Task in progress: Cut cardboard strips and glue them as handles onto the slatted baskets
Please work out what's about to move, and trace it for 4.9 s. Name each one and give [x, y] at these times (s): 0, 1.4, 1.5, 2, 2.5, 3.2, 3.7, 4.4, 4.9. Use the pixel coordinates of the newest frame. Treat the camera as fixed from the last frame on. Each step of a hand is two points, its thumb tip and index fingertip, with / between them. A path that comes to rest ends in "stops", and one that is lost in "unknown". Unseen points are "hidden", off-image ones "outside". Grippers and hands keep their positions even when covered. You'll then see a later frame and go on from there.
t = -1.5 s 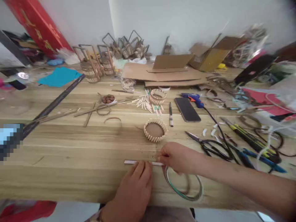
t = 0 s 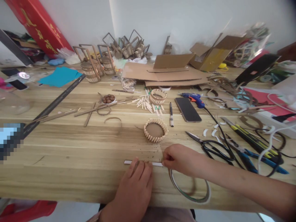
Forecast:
narrow brown cardboard strip: [144, 163] [164, 165] [152, 146] [152, 166] [154, 165] [151, 166] stops
thin white tape roll with green core: [189, 184] hidden hidden [207, 184] [187, 174] [185, 174] stops
left hand: [150, 177]/[153, 166] [153, 162]/[155, 170] [146, 154]/[148, 162] [144, 163]/[149, 172] [149, 173]/[152, 176] [150, 177]/[154, 177] [152, 179]/[155, 177] stops
right hand: [166, 163]/[170, 170] [170, 179]/[169, 186] [167, 195]/[169, 206] [186, 172]/[187, 181] [169, 166]/[168, 172] stops

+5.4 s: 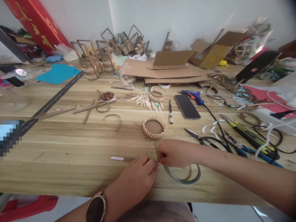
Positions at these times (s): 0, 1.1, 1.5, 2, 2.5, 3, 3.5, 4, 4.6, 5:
narrow brown cardboard strip: [150, 163] [149, 162] [148, 161] [148, 162] [160, 162] [162, 160] [159, 158] [142, 161] [134, 162] [134, 162]
thin white tape roll with green core: [183, 170] [192, 176] [192, 177] [191, 178] [192, 171] [193, 164] [209, 137] [179, 153] [182, 160] [181, 157]
left hand: [152, 174]/[156, 169] [155, 178]/[154, 175] [155, 177]/[154, 176] [156, 175]/[159, 168] [159, 162]/[159, 172] [160, 159]/[160, 166] [154, 156]/[155, 165] [151, 159]/[151, 165] [159, 164]/[162, 160] [158, 166]/[165, 168]
right hand: [165, 162]/[167, 169] [172, 163]/[173, 168] [171, 162]/[171, 167] [172, 162]/[173, 169] [171, 159]/[171, 165] [182, 173]/[172, 174] [194, 156]/[191, 137] [178, 162]/[167, 151] [178, 162]/[170, 158] [174, 163]/[170, 164]

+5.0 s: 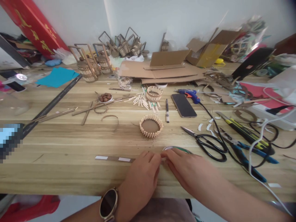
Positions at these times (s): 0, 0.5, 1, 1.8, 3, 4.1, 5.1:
narrow brown cardboard strip: [131, 160] [135, 158] [138, 160] [138, 160] [135, 161] [122, 125] [135, 117]
thin white tape roll with green core: [177, 154] [195, 164] [220, 179] [201, 184] [199, 180] [175, 141] [181, 115]
left hand: [155, 163]/[161, 166] [158, 174]/[169, 158] [161, 184]/[165, 170] [162, 182]/[167, 167] [160, 173]/[162, 172] [152, 144]/[157, 152] [138, 127]/[142, 126]
right hand: [170, 161]/[166, 162] [185, 156]/[187, 163] [190, 162]/[194, 166] [180, 168]/[180, 173] [178, 163]/[178, 170] [176, 150]/[175, 152] unknown

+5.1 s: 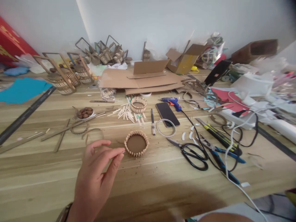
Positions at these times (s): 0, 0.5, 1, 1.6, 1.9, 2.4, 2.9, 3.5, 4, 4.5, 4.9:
narrow brown cardboard strip: [116, 143] [115, 147] [136, 154] [120, 137] [127, 141] [115, 146] [118, 146] [115, 145] [115, 145] [116, 145] [112, 148]
left hand: [120, 154]/[124, 152] [130, 166]/[134, 150] [132, 154]/[138, 149] [119, 146]/[126, 141] [133, 155]/[132, 157] [129, 155]/[133, 159] [130, 155]/[129, 161] [129, 154]/[130, 162] [130, 156]/[131, 163] [130, 157]/[131, 163] [129, 158]/[131, 164]

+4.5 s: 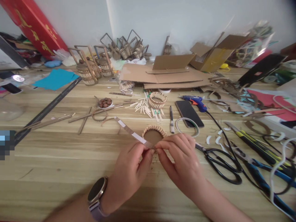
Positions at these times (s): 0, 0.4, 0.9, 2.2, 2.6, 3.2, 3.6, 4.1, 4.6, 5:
narrow brown cardboard strip: [136, 136] [131, 138] [133, 138] [133, 140] [141, 145] [134, 137] [131, 137] [135, 137] [132, 141] [133, 142]
left hand: [150, 150]/[150, 157] [149, 151]/[150, 158] [151, 150]/[152, 156] [150, 152]/[150, 157] [155, 160]/[155, 165] [148, 148]/[146, 153] [147, 149]/[149, 153] [144, 146]/[140, 150] [148, 154]/[149, 158] [149, 154]/[151, 158]
right hand: [159, 146]/[158, 150] [159, 147]/[156, 151] [166, 145]/[165, 154] [229, 127]/[226, 129] [177, 139]/[172, 142] [160, 148]/[158, 156] [163, 147]/[162, 155] [157, 148]/[155, 153] [156, 148]/[153, 155] [158, 150]/[156, 157]

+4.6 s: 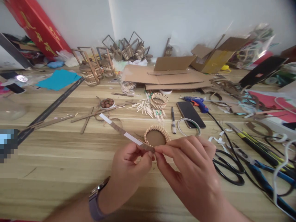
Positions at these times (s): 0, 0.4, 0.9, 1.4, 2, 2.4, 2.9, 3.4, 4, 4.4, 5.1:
narrow brown cardboard strip: [136, 141] [136, 142] [138, 142] [135, 144] [138, 141] [147, 147] [151, 152] [160, 163] [161, 147] [161, 151] [154, 148]
left hand: [151, 153]/[152, 157] [153, 154]/[154, 157] [153, 155]/[157, 158] [151, 155]/[154, 160] [147, 148]/[146, 150] [148, 148]/[143, 149] [157, 161]/[154, 159] [167, 186]/[164, 184] [165, 163]/[159, 169] [157, 161]/[157, 171] [156, 157]/[157, 166]
right hand: [159, 147]/[157, 155] [161, 150]/[159, 157] [164, 150]/[159, 159] [161, 150]/[160, 158] [172, 144]/[169, 152] [224, 128]/[224, 132] [235, 124]/[229, 128] [161, 149]/[155, 138] [162, 149]/[161, 154] [164, 146]/[162, 147] [164, 152]/[159, 157]

